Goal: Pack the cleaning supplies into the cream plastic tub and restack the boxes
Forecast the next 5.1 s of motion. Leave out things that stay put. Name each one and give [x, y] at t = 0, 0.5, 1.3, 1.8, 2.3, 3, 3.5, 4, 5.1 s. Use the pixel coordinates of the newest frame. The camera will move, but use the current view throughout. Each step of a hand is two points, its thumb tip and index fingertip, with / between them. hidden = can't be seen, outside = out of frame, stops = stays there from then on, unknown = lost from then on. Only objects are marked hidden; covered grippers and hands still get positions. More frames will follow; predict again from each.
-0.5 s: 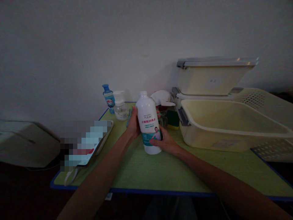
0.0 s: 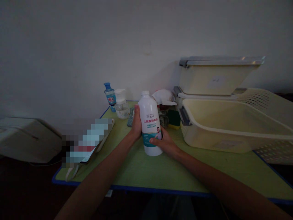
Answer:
white disinfectant bottle: [150, 125] [151, 125] [151, 125] [150, 124] [153, 124] [148, 124] [170, 89] [218, 88] [207, 128]
right hand: [148, 140]/[149, 127] [149, 140]/[150, 126] [148, 141]/[149, 126] [148, 137]/[150, 126] [149, 134]/[151, 125] [146, 148]/[149, 125] [184, 126]/[177, 80] [231, 108]/[227, 70] [221, 138]/[202, 119]

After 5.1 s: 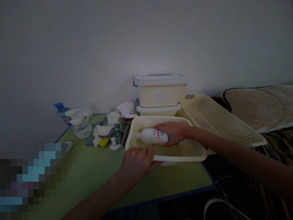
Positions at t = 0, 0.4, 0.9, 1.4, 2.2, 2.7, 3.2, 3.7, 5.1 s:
white disinfectant bottle: [157, 137] [157, 140] [155, 141] [155, 142] [157, 142] [157, 142] [157, 143] [156, 143] [157, 140]
right hand: [166, 145]/[153, 129] [166, 150]/[152, 133] [166, 151]/[152, 132] [168, 152]/[152, 133] [175, 153]/[165, 137] [177, 151]/[168, 137] unknown

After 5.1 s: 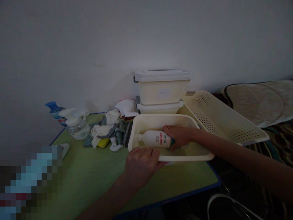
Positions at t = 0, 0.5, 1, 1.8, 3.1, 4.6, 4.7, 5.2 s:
white disinfectant bottle: [160, 139] [161, 134] [166, 133] stops
open cream plastic tub: [168, 139] [169, 135] [170, 136] [170, 133] stops
grey-green cleaning cloth: [119, 130] [119, 130] [119, 130] [116, 126] [110, 125] [115, 125] stops
off-white wipe: [100, 131] [100, 131] [100, 131] [94, 130] [91, 129] stops
left hand: [170, 158]/[153, 158] [171, 150]/[155, 149] [149, 146]/[148, 138] [115, 130]/[115, 126] [98, 125]/[96, 125] [105, 131]/[111, 125] [105, 131]/[111, 128] [103, 132]/[109, 124]

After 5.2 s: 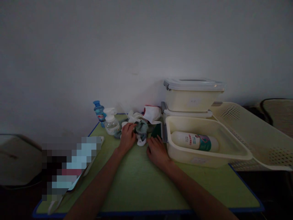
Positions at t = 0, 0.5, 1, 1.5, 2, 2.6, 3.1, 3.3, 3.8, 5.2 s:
yellow sponge with green backing: [129, 134] [129, 134] [129, 134] [129, 134] [129, 134] [129, 134] [129, 134] [129, 134] hidden [146, 136]
white wipe: [152, 114] [152, 114] [154, 116] [140, 103] [139, 113] [132, 107] [143, 106] [139, 114] stops
off-white wipe: [125, 126] [127, 128] [127, 128] [127, 128] [124, 133] [127, 117] [131, 113] [132, 118] [130, 119] [130, 119]
left hand: [132, 132]/[137, 125] [141, 130]/[143, 123] [151, 125]/[153, 114] [132, 99]/[132, 99] [131, 130]/[136, 119] [125, 105]/[126, 102] [137, 114]/[135, 98] [132, 121]/[134, 112] unknown
right hand: [149, 147]/[146, 143] [149, 148]/[145, 143] [149, 148]/[145, 144] [148, 148]/[145, 146] [148, 148]/[144, 146] [148, 148]/[144, 146] [148, 148]/[143, 145] [147, 148]/[144, 146] [147, 148]/[144, 146] [142, 143]/[147, 135]

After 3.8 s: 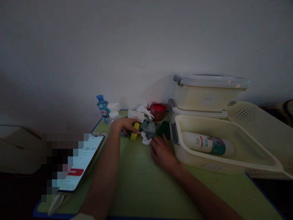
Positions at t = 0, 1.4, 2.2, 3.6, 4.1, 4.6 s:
open cream plastic tub: [221, 145] [221, 145] [221, 145] [212, 148] stops
yellow sponge with green backing: hidden [157, 137] [203, 124] hidden [236, 168] hidden
right hand: [153, 148]/[149, 146] [149, 143]/[154, 134] [148, 149]/[149, 148] [282, 179]/[257, 162] stops

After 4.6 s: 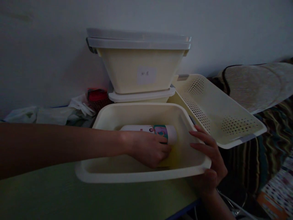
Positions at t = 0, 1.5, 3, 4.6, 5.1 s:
white disinfectant bottle: [149, 131] [150, 137] [145, 138] stops
open cream plastic tub: [145, 144] [146, 139] [153, 136] [152, 143] [152, 143]
grey-green cleaning cloth: [79, 120] [79, 120] [72, 134] [69, 156] [88, 152]
right hand: [209, 169]/[190, 147] [209, 171]/[190, 146] [214, 170]/[192, 140] [58, 169]/[62, 157] unknown

